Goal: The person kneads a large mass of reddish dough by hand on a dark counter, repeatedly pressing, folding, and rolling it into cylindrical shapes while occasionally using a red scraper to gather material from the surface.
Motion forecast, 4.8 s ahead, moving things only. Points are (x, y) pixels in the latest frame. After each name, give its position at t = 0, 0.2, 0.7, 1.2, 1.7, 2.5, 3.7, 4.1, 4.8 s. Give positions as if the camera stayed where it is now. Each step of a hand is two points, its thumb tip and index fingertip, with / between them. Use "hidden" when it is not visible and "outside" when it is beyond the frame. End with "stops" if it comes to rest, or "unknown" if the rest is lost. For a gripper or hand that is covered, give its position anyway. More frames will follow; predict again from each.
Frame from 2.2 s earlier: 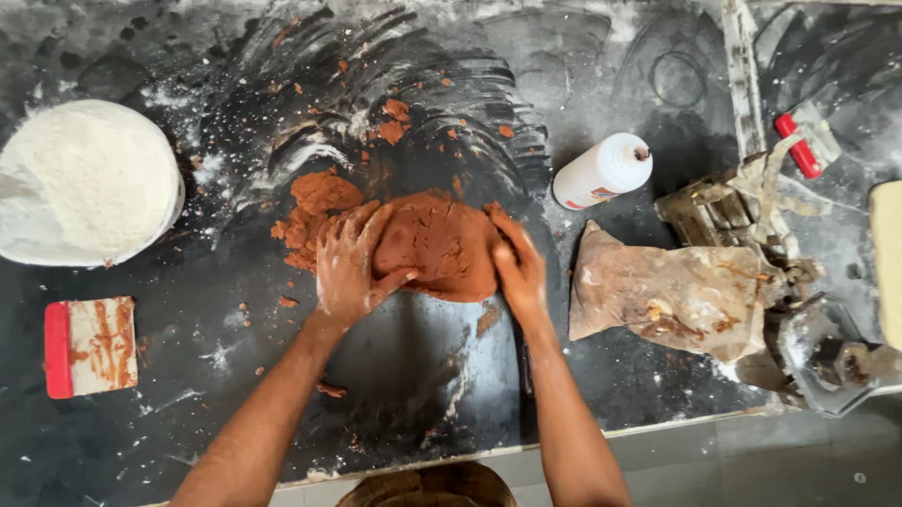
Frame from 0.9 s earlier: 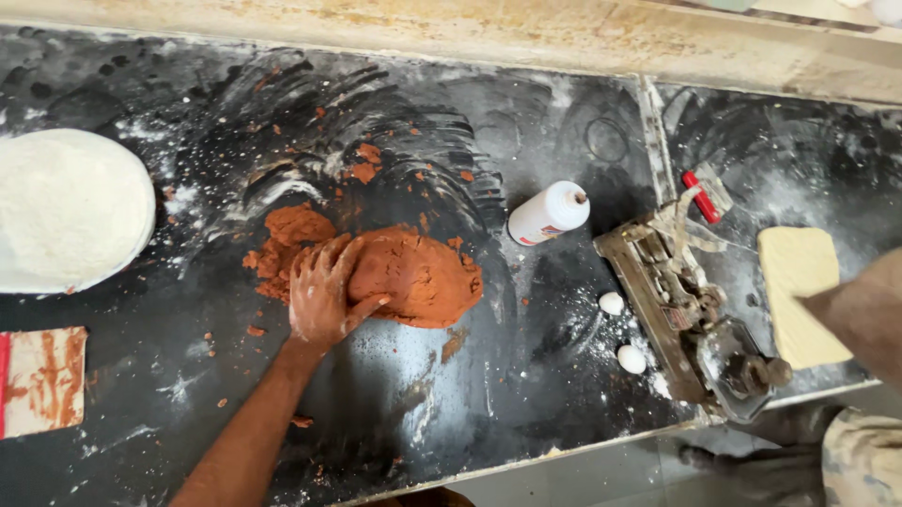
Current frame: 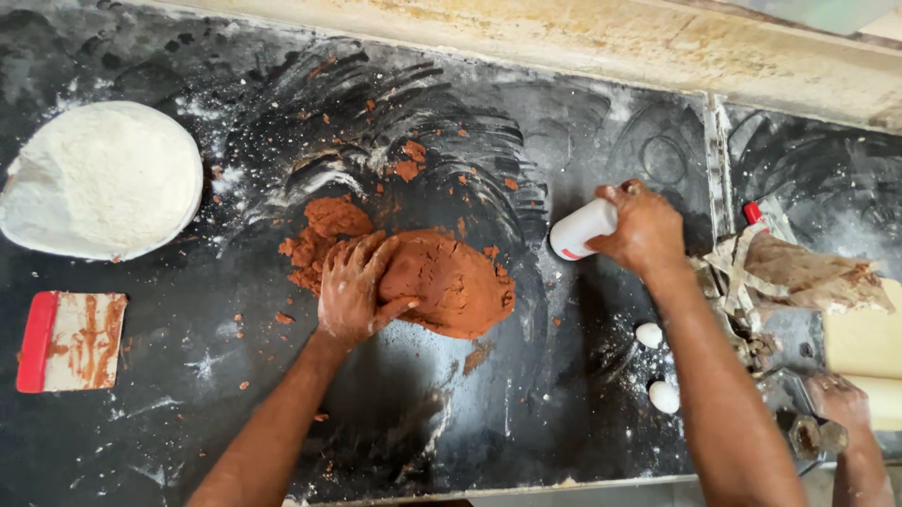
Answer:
reddish dough mass: (434, 282) (437, 284) (412, 287) (420, 312) (443, 270) (441, 320) (441, 272) (443, 287) (427, 309)
white plastic bottle: (586, 228) (642, 201) (713, 190) stops
left hand: (420, 301)/(393, 237) (420, 302)/(394, 238) (353, 273)/(311, 221) (414, 355)/(405, 253) (430, 278)/(421, 206) (468, 283)/(444, 240) (418, 307)/(450, 249) (417, 241)/(410, 214) (438, 396)/(461, 322)
right hand: (594, 246)/(603, 190) (647, 218)/(661, 166) (587, 242)/(609, 214) (424, 375)/(464, 280) (454, 256)/(473, 225) (475, 292)/(477, 249) (483, 305)/(471, 254) (519, 256)/(513, 233) (426, 365)/(475, 303)

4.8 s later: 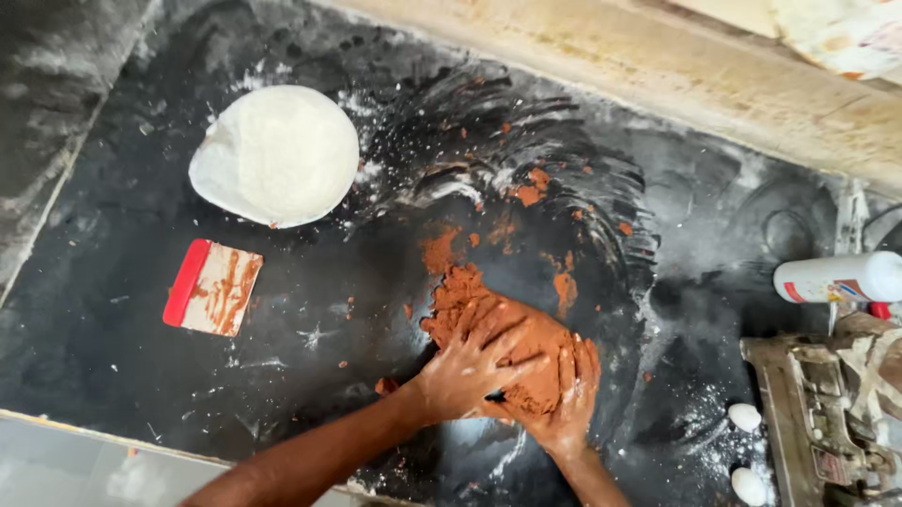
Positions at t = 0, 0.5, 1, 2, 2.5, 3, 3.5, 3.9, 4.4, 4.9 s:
reddish dough mass: (510, 345) (514, 175) (514, 150) (547, 303) (587, 230) (569, 339) (539, 419) (614, 371) (575, 386) (507, 407)
left hand: (504, 435)/(543, 366) (514, 216)/(514, 141) (522, 193)/(522, 116) (530, 343)/(559, 277) (583, 283)/(585, 207) (570, 354)/(582, 297) (484, 494)/(534, 410) (622, 396)/(646, 340) (527, 462)/(562, 406) (507, 480)/(527, 395)
right hand: (497, 401)/(562, 349) (513, 206)/(542, 152) (523, 188)/(554, 122) (525, 329)/(588, 277) (577, 274)/(639, 209) (595, 321)/(612, 292) (502, 496)/(584, 456) (618, 379)/(661, 356) (532, 448)/(597, 423) (479, 474)/(539, 416)

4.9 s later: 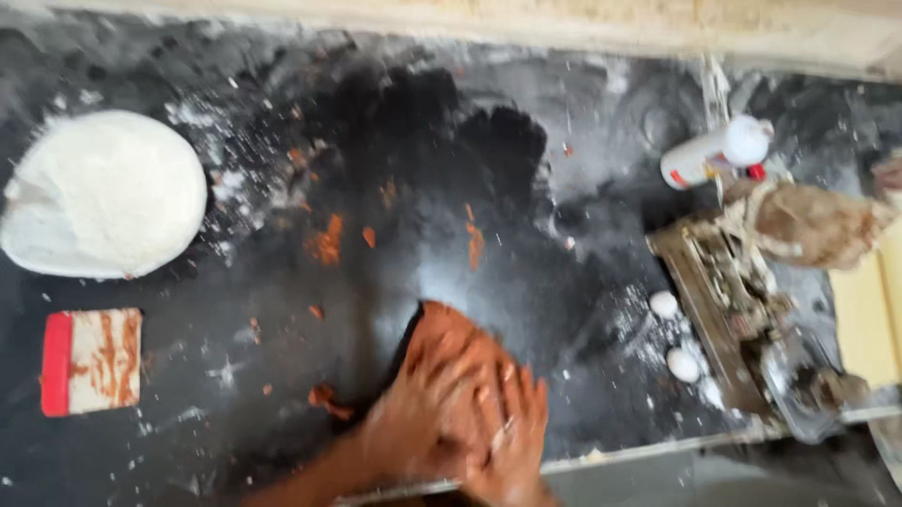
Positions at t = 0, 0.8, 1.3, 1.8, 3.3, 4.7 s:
reddish dough mass: (462, 383) (462, 314) (460, 371) (428, 365) (383, 353) (321, 350)
left hand: (479, 451)/(478, 365) (502, 308)/(475, 261) (495, 344)/(462, 318) (460, 424)/(433, 358) (400, 369)/(367, 302) (275, 365)/(260, 329)
right hand: (452, 454)/(493, 382) (488, 308)/(494, 260) (481, 384)/(491, 326) (456, 391)/(451, 360) (419, 415)/(405, 312) (343, 319)/(327, 289)

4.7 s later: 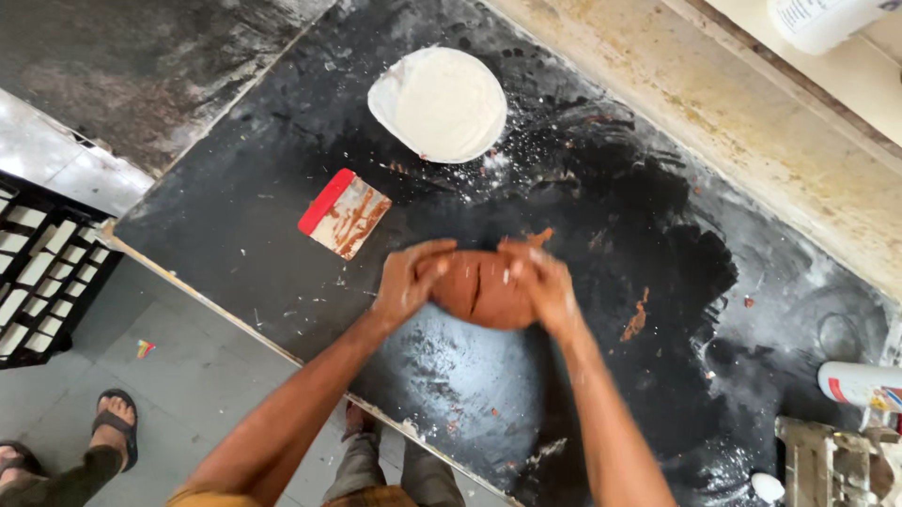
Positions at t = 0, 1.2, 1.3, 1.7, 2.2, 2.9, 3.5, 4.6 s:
reddish dough mass: (482, 287) (579, 325) (577, 335) (583, 332) (589, 306) (588, 297) (589, 320) (600, 280)
white bowl of flour: (438, 104) (438, 104) (438, 104) (438, 104) (417, 118) (352, 69) stops
left hand: (455, 271)/(453, 247) (606, 321)/(612, 290) (615, 296)/(611, 278) (625, 326)/(621, 292) (589, 350)/(596, 303) (550, 310)/(540, 262) (576, 435)/(610, 356) (567, 333)/(579, 282)
right hand: (513, 276)/(512, 252) (578, 360)/(625, 303) (572, 361)/(625, 311) (620, 337)/(638, 313) (454, 178)/(459, 148) (498, 200)/(509, 160) (568, 418)/(633, 339) (610, 349)/(629, 301)

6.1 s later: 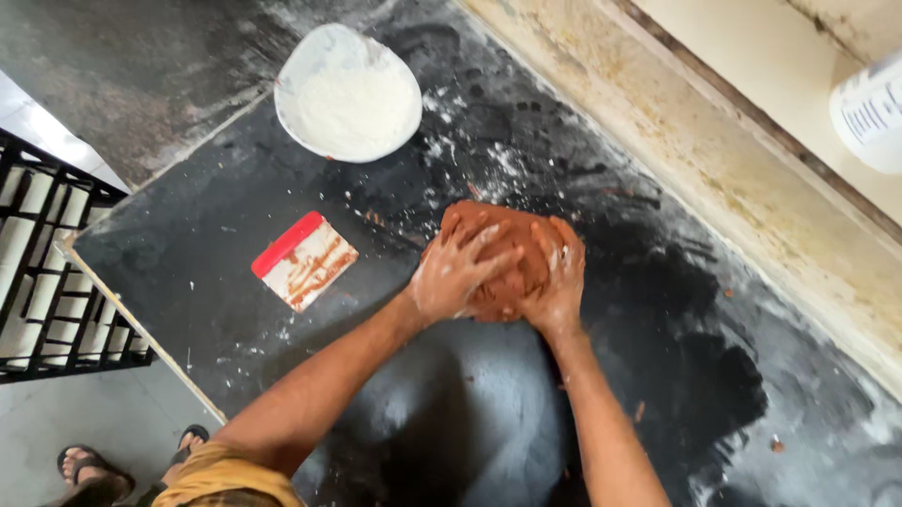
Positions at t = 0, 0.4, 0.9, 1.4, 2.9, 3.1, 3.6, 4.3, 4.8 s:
reddish dough mass: (505, 261) (516, 153) (511, 211) (496, 287) (494, 320) (495, 337) (480, 344) (487, 359) (484, 354)
left hand: (505, 309)/(522, 251) (527, 182)/(518, 112) (512, 173)/(493, 126) (495, 335)/(512, 284) (508, 291)/(514, 235) (481, 365)/(500, 293) (471, 353)/(502, 282) (474, 400)/(486, 334) (467, 368)/(517, 320)
right hand: (508, 269)/(537, 225) (509, 179)/(534, 124) (567, 197)/(575, 172) (514, 335)/(546, 302) (530, 284)/(546, 232) (522, 385)/(539, 315) (499, 361)/(514, 297) (529, 423)/(539, 383) (499, 388)/(523, 321)

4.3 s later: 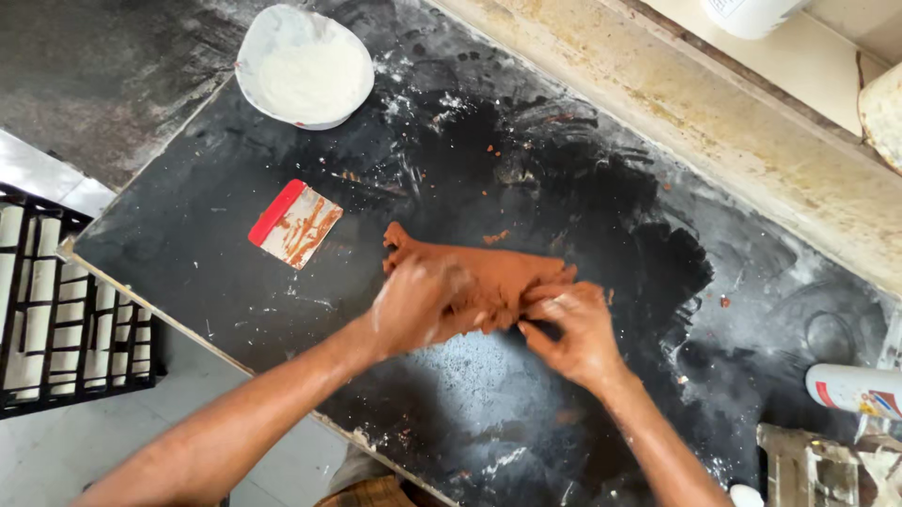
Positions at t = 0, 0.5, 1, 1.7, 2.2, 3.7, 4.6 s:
reddish dough mass: (479, 284) (475, 286) (490, 246) (486, 298) (489, 255) (460, 341) (450, 331)
left hand: (474, 320)/(474, 262) (463, 301)/(498, 249) (479, 250)/(500, 186) (481, 334)/(501, 264) (483, 234)/(508, 184) (465, 418)/(477, 322) (446, 395)/(433, 328)
right hand: (525, 333)/(526, 295) (494, 315)/(503, 251) (514, 250)/(519, 194) (499, 335)/(513, 263) (526, 241)/(536, 197) (458, 403)/(482, 333) (449, 365)/(455, 311)

